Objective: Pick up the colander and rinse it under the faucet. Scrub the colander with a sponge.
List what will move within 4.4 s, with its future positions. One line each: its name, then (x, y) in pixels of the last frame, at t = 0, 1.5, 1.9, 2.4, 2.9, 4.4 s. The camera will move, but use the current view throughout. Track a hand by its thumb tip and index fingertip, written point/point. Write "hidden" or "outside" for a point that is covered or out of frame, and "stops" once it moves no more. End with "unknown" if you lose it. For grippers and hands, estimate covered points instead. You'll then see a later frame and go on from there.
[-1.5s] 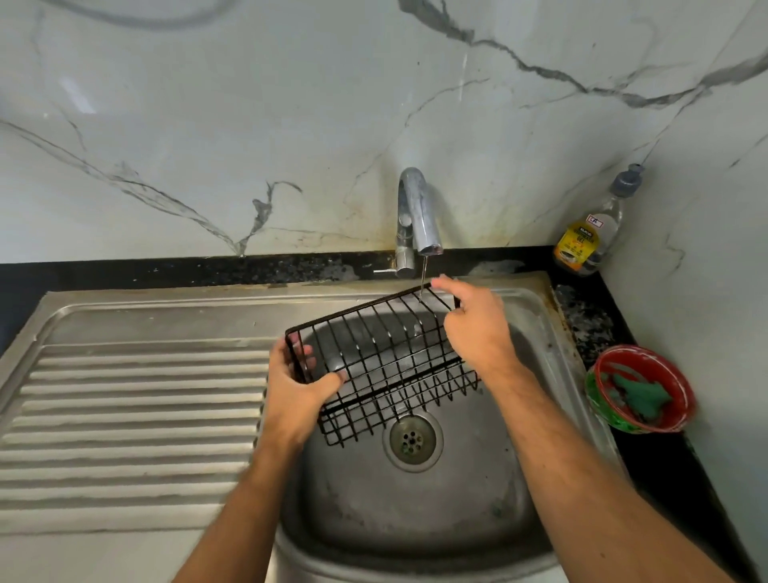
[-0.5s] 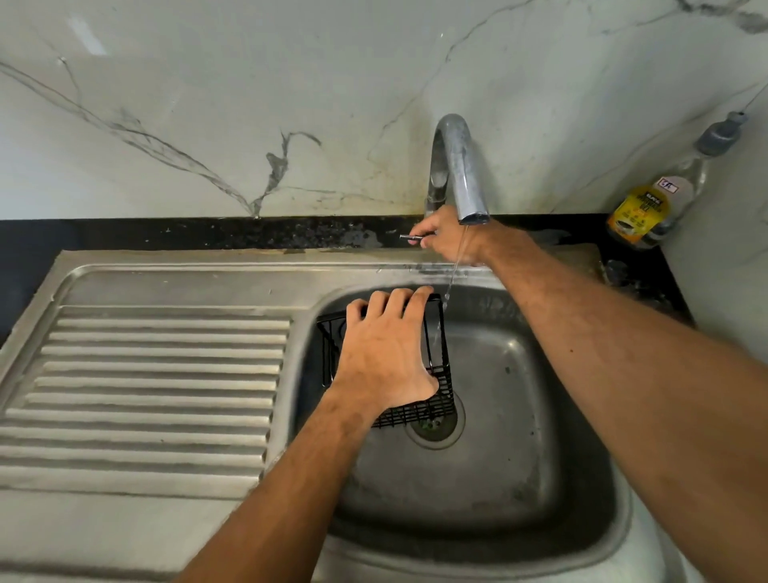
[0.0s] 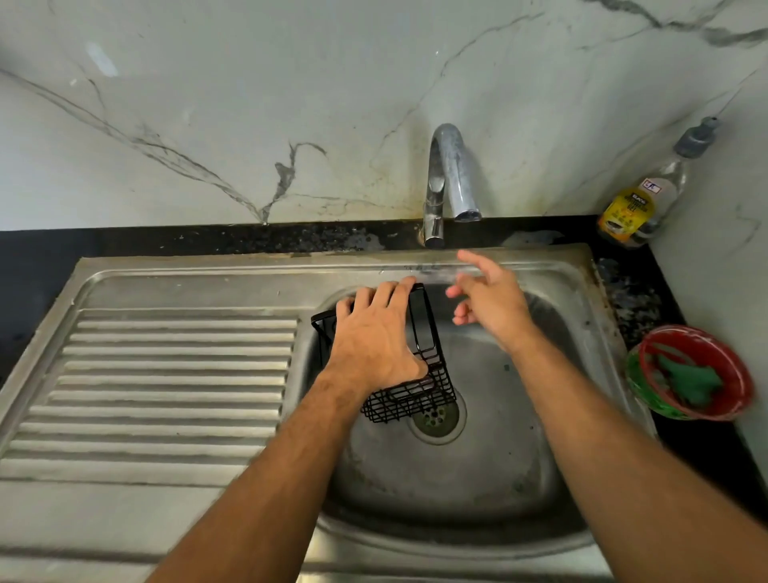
black wire basket colander: (390, 357) (463, 425) (458, 424) (456, 426) (464, 435) (440, 429)
green scrub sponge: (691, 380) (676, 385) (677, 382) (674, 382) (705, 345) (472, 366)
left hand: (423, 361)/(406, 272) (515, 441)/(495, 335) (513, 433)/(495, 325) (510, 444)/(495, 329) (487, 456)/(486, 330) (435, 466)/(400, 400)
right hand: (465, 285)/(463, 259) (672, 382)/(692, 364) (675, 366)/(664, 363) (679, 371)/(672, 360) (687, 337)/(695, 316) (464, 367)/(464, 349)

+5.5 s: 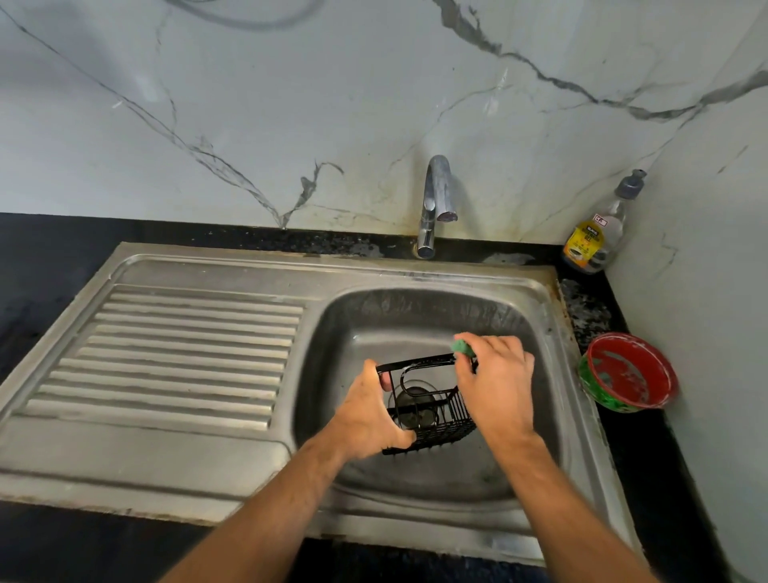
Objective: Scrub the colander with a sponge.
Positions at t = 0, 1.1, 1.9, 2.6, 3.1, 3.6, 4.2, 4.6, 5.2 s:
black wire basket colander: (425, 404) (405, 408) (414, 402) (423, 406) (422, 405) (425, 398) stops
green scrub sponge: (463, 349) (406, 357) (470, 343) (414, 375) (400, 398) (390, 384) (382, 397) (386, 393) (385, 373)
left hand: (418, 445)/(392, 387) (409, 438)/(378, 386) (400, 440)/(374, 384) (415, 441)/(387, 385) (409, 448)/(379, 390) (407, 438)/(376, 388) stops
right hand: (458, 355)/(460, 340) (409, 356)/(408, 348) (461, 344)/(460, 336) (406, 383)/(413, 371) (428, 411)/(410, 395) (400, 402)/(401, 398) (406, 407)/(391, 408) (387, 388)/(378, 369) (389, 373)/(384, 361)

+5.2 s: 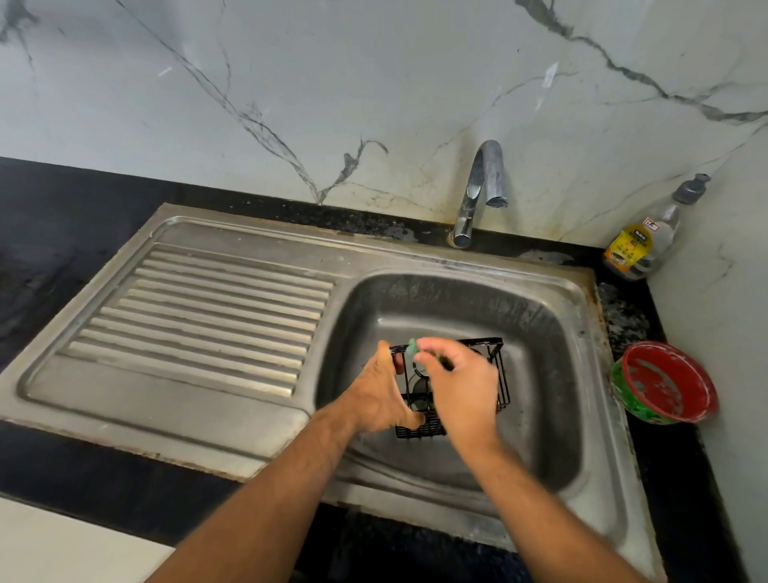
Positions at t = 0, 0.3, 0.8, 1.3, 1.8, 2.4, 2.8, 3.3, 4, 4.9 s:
green scrub sponge: (415, 353) (409, 374) (423, 382) (442, 365) (428, 377) (499, 387) (506, 369) (497, 338) (493, 368) (463, 376)
left hand: (424, 419)/(399, 365) (422, 419)/(395, 367) (422, 417)/(397, 361) (428, 414)/(402, 360) (431, 412)/(406, 357) (433, 408)/(407, 358) (437, 408)/(410, 354) stops
right hand: (419, 354)/(415, 341) (447, 383)/(424, 370) (453, 401)/(424, 373) (472, 379)/(450, 355) (450, 405)/(432, 372) (507, 394)/(494, 379) (499, 370)/(497, 350) (492, 342)/(495, 343) (505, 374)/(487, 363) (472, 374)/(479, 350)

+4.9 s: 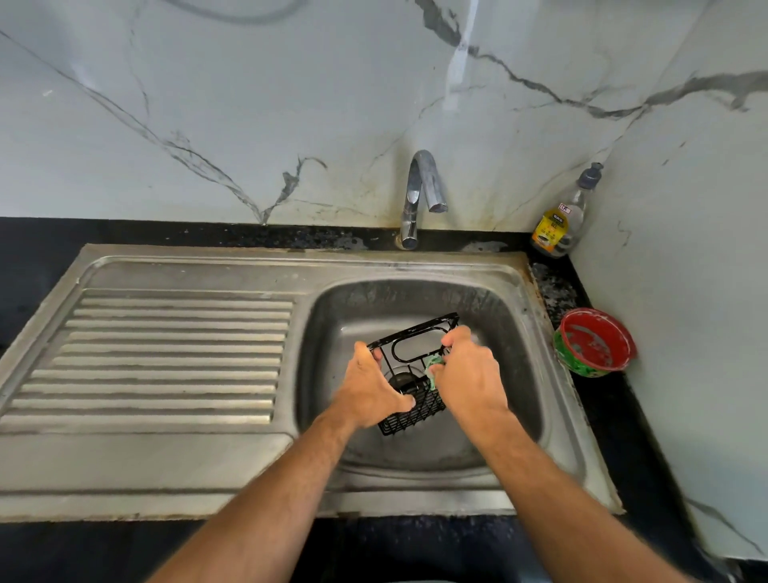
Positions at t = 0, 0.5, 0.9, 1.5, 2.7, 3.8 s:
green scrub sponge: (433, 369) (411, 366) (430, 363) (408, 386) (385, 375) (455, 343)
left hand: (415, 399)/(380, 362) (411, 393)/(378, 354) (417, 396)/(379, 360) (416, 391)/(382, 365) (414, 402)/(388, 377) (404, 407)/(364, 381)
right hand: (441, 365)/(443, 343) (426, 360)/(425, 349) (432, 360)/(432, 356) (410, 377)/(408, 377) (392, 361)/(402, 369) (454, 348)/(449, 347)

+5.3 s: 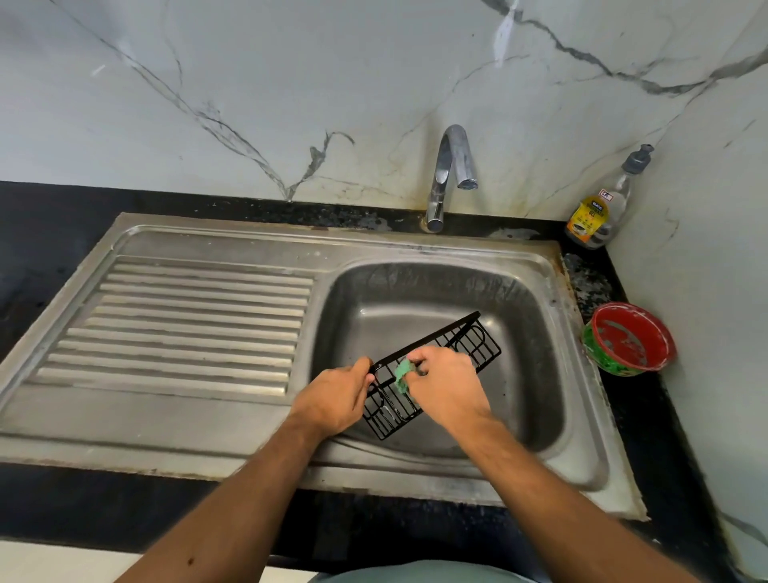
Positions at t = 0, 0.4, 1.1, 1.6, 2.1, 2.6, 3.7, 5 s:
green scrub sponge: (404, 373) (398, 401) (404, 413) (409, 394) (392, 373) (402, 371) (407, 363) (417, 381)
left hand: (372, 375)/(363, 378) (379, 375)/(363, 382) (375, 371)/(363, 376) (374, 368)/(361, 372) (372, 365)/(360, 371) (369, 364)/(360, 367) (359, 366)/(357, 363) (358, 366)/(359, 361)
right hand: (410, 370)/(406, 360) (403, 389)/(402, 390) (405, 395)/(405, 403) (418, 385)/(420, 405) (398, 369)/(395, 378) (401, 363)/(398, 369) (408, 359)/(404, 355) (414, 381)/(414, 368)

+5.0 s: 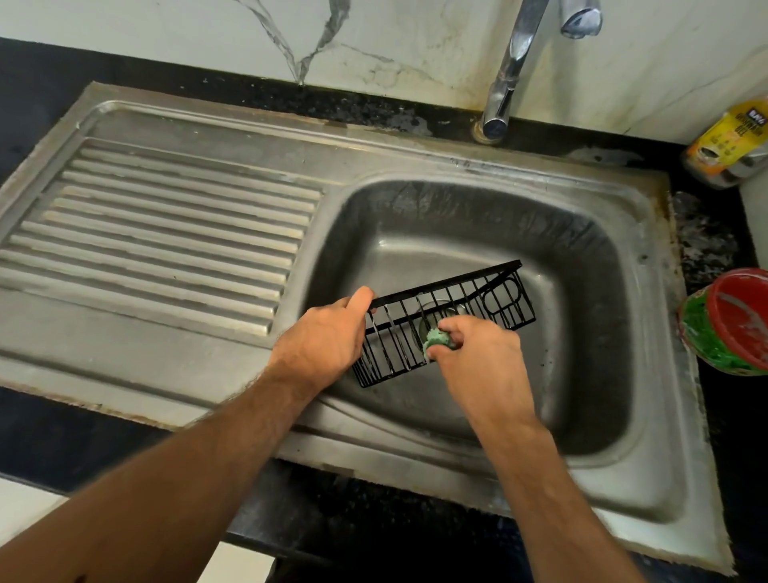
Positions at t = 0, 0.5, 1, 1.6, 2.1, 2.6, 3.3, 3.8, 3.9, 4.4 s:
green scrub sponge: (437, 341) (444, 340) (440, 300) (436, 335) (455, 305) (447, 304) (450, 305) (471, 353) (480, 328) (482, 327)
right hand: (433, 341)/(435, 324) (443, 345)/(433, 328) (440, 296)/(438, 288) (438, 332)/(432, 333) (458, 306)/(454, 303) (447, 300)/(445, 287) (451, 301)/(447, 294) (485, 352)/(461, 346) (491, 324)/(472, 314) (474, 321)/(475, 325)

